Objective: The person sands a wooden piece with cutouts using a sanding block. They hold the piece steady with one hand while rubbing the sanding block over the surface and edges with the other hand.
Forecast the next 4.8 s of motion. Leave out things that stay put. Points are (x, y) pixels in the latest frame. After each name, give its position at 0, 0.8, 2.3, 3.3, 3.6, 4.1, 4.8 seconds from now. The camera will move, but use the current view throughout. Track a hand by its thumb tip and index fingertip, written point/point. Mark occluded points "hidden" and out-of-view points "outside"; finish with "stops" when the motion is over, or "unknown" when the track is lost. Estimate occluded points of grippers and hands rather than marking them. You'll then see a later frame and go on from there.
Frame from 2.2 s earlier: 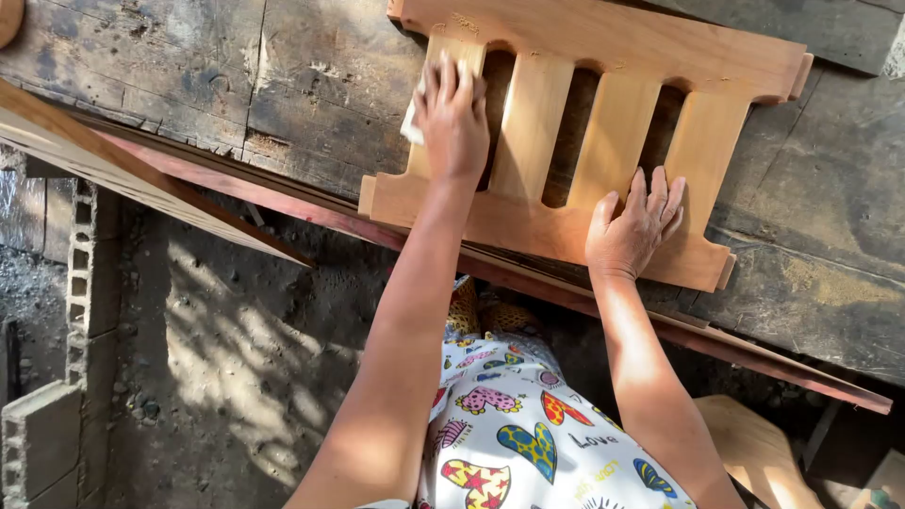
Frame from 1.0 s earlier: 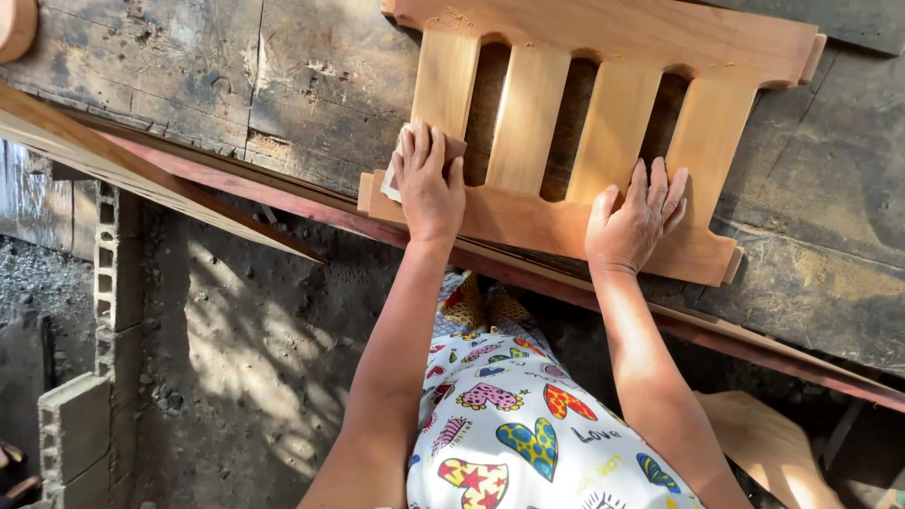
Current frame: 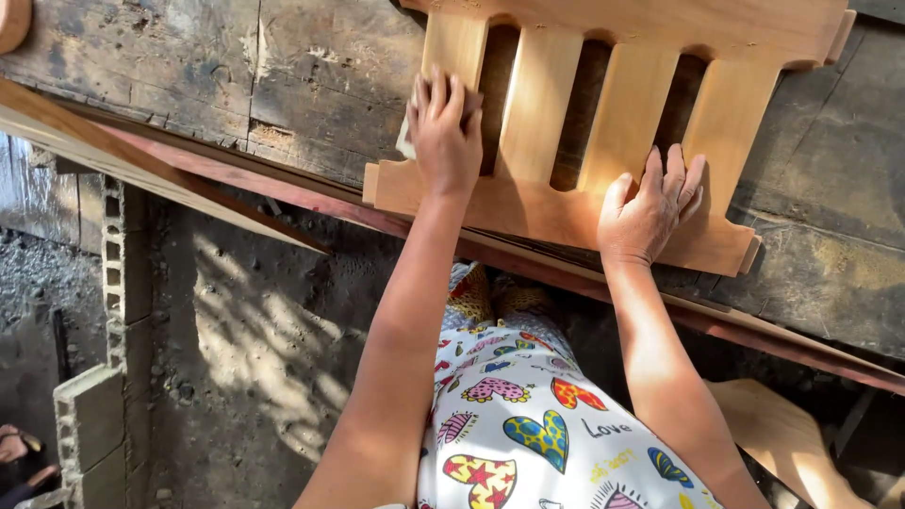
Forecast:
folded reddish sandpaper: (434, 124) (433, 124) (425, 145) (404, 165) (394, 169) (417, 165) (504, 228)
left hand: (476, 113)/(456, 76) (477, 111)/(463, 80) (470, 149)/(460, 115) (447, 184)/(441, 154) (431, 193)/(423, 163) (418, 212)/(414, 173) (481, 219)/(479, 188)
right hand: (635, 182)/(651, 156) (634, 182)/(651, 158) (626, 175)/(653, 150) (459, 172)/(459, 161) (429, 163)/(427, 159) (444, 176)/(426, 161) (519, 235)/(549, 207)

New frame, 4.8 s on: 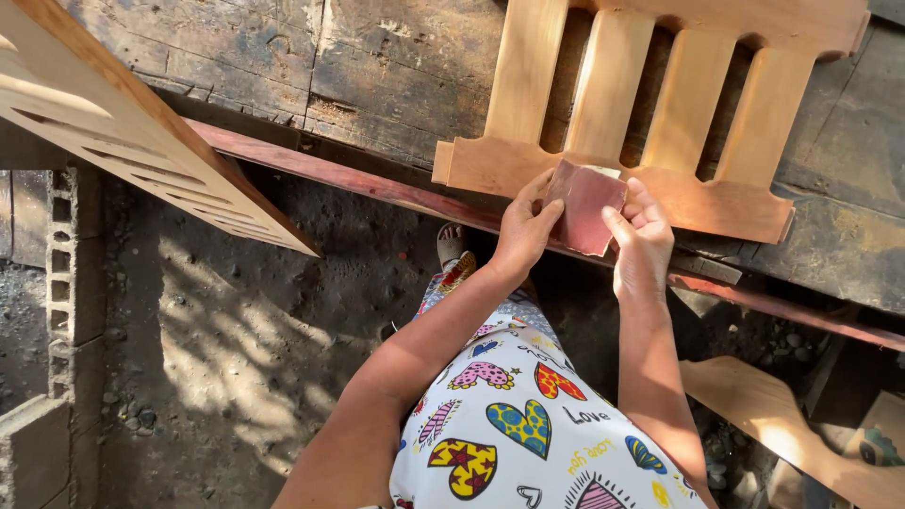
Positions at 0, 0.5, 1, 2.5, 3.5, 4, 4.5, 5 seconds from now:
folded reddish sandpaper: (584, 206) (585, 218) (604, 170) (598, 119) (609, 46) (603, 71) (603, 106) (606, 64)
left hand: (558, 199)/(550, 170) (560, 205)/(559, 182) (558, 152)/(550, 128) (524, 137)/(525, 91) stops
right hand: (606, 211)/(634, 183) (603, 277)/(603, 211) (608, 166)/(615, 158) (580, 123)/(628, 97) (587, 47)/(644, 4) (577, 76)/(634, 41) (576, 104)/(639, 76) (585, 76)/(625, 30)

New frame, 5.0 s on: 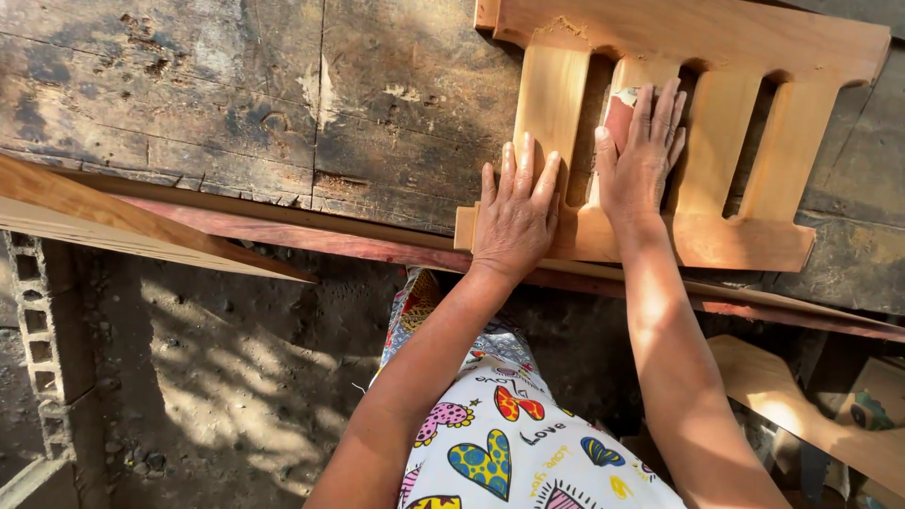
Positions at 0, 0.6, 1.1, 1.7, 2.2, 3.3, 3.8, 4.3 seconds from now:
folded reddish sandpaper: (629, 117) (624, 96) (617, 152) (628, 168) (631, 98) (620, 120) (625, 84) (615, 129)
right hand: (605, 128)/(650, 84) (601, 110)/(638, 69) (599, 166)/(631, 127) (609, 180)/(647, 141) (613, 108)/(655, 65) (596, 138)/(642, 94) (604, 102)/(651, 50) (601, 150)/(635, 101)

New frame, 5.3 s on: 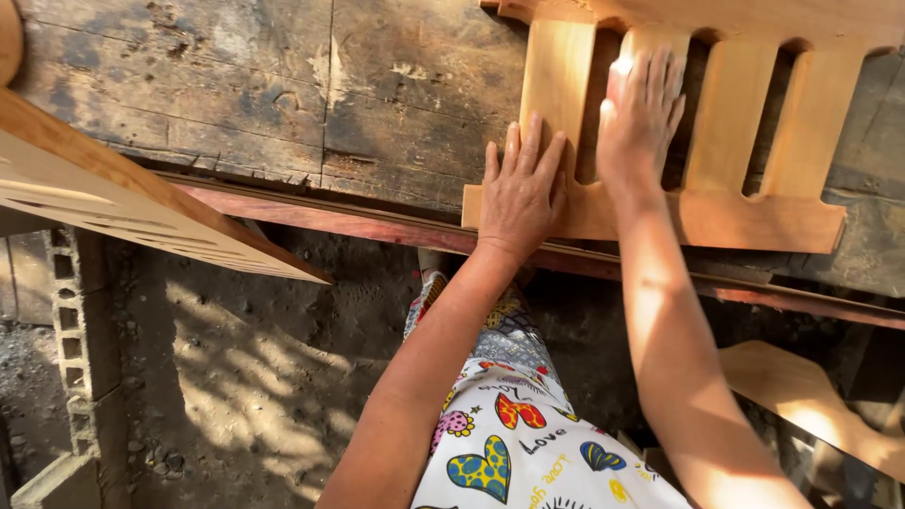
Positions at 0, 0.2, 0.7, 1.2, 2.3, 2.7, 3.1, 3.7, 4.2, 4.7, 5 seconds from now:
folded reddish sandpaper: (631, 85) (627, 131) (636, 62) (590, 109) (561, 78) (573, 81) (576, 79) (587, 71) (585, 49) (576, 54) (595, 65)
left hand: (560, 176)/(561, 136) (557, 175)/(559, 135) (559, 178)/(560, 134) (551, 183)/(559, 145) (555, 192)/(555, 156) (555, 189)/(555, 154) (555, 186)/(554, 154) (554, 189)/(561, 159) (555, 194)/(549, 176) (554, 192)/(549, 165) (526, 166)/(522, 141)
right hand: (631, 120)/(653, 47) (604, 144)/(640, 97) (615, 82)/(658, 25) (575, 124)/(602, 74) (543, 86)/(577, 41) (534, 99)/(599, 52) (559, 114)/(578, 69) (573, 86)/(599, 49) (575, 64)/(589, 36) (572, 65)/(574, 36) (589, 75)/(590, 37)

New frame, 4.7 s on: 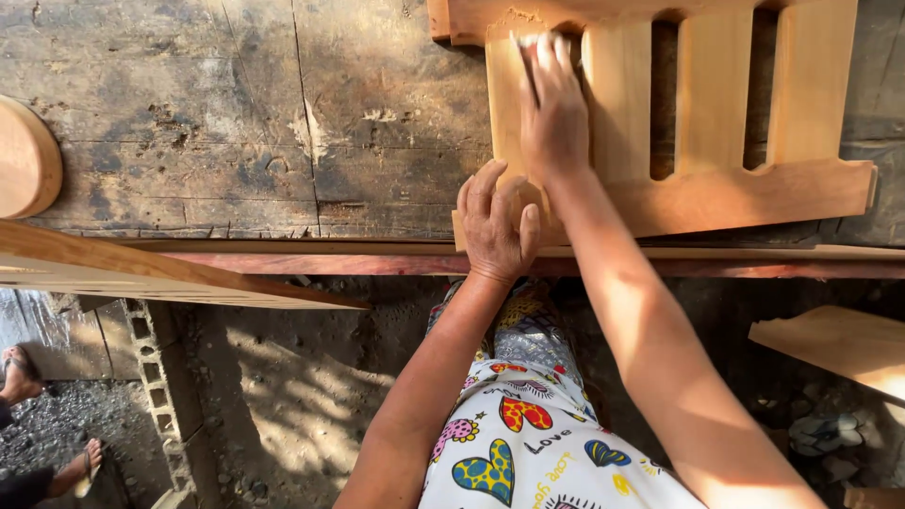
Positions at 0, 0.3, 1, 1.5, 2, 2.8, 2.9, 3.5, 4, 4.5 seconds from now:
folded reddish sandpaper: (534, 64) (547, 75) (558, 122) (599, 144) (569, 161) (605, 171) (608, 176) (605, 74) (618, 124) (619, 142)
left hand: (530, 207)/(522, 180) (496, 188)/(490, 163) (513, 187)/(504, 164) (526, 186)/(502, 154) (578, 153)/(566, 149) (626, 196)/(627, 162) (633, 203)/(636, 168) (618, 95)/(645, 51) (652, 151)/(665, 110) (661, 165)/(665, 133)
right hand: (532, 75)/(529, 48) (543, 87)/(537, 50) (539, 130)/(544, 106) (617, 147)/(612, 125) (612, 170)/(601, 174) (775, 138)/(796, 110) (779, 134)/(801, 106) (797, 137)/(809, 108) (778, 142)/(801, 109) (778, 145)/(799, 111)

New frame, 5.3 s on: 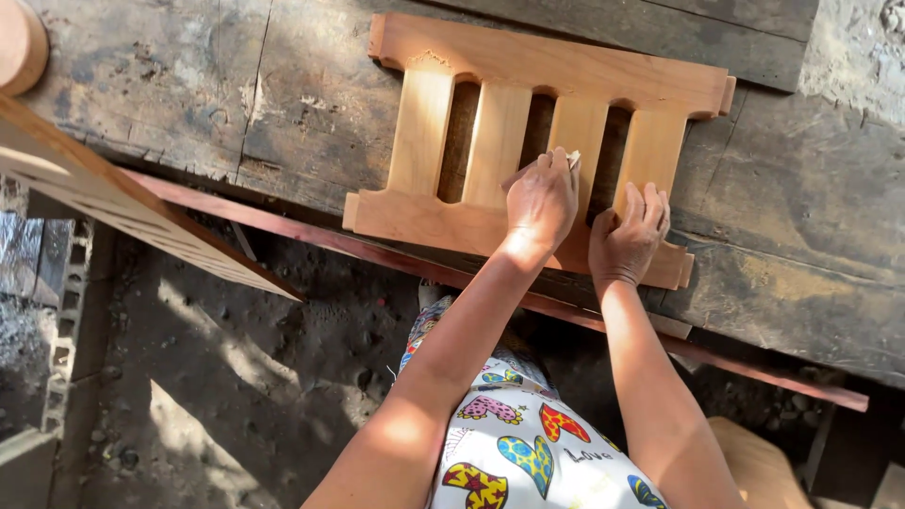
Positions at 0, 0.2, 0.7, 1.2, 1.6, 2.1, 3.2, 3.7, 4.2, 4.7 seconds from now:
folded reddish sandpaper: (549, 171) (548, 178) (552, 167) (570, 162) (575, 149) (575, 111) (569, 166) (581, 115) (586, 163) (571, 143)
left hand: (576, 166)/(559, 155) (577, 192)/(565, 172) (568, 183)/(563, 153) (581, 176)/(566, 151) (588, 161)/(576, 136) (586, 129)/(578, 104) (586, 195)/(570, 149) (592, 131)/(578, 99) (593, 186)/(586, 154) (577, 163)/(562, 136)

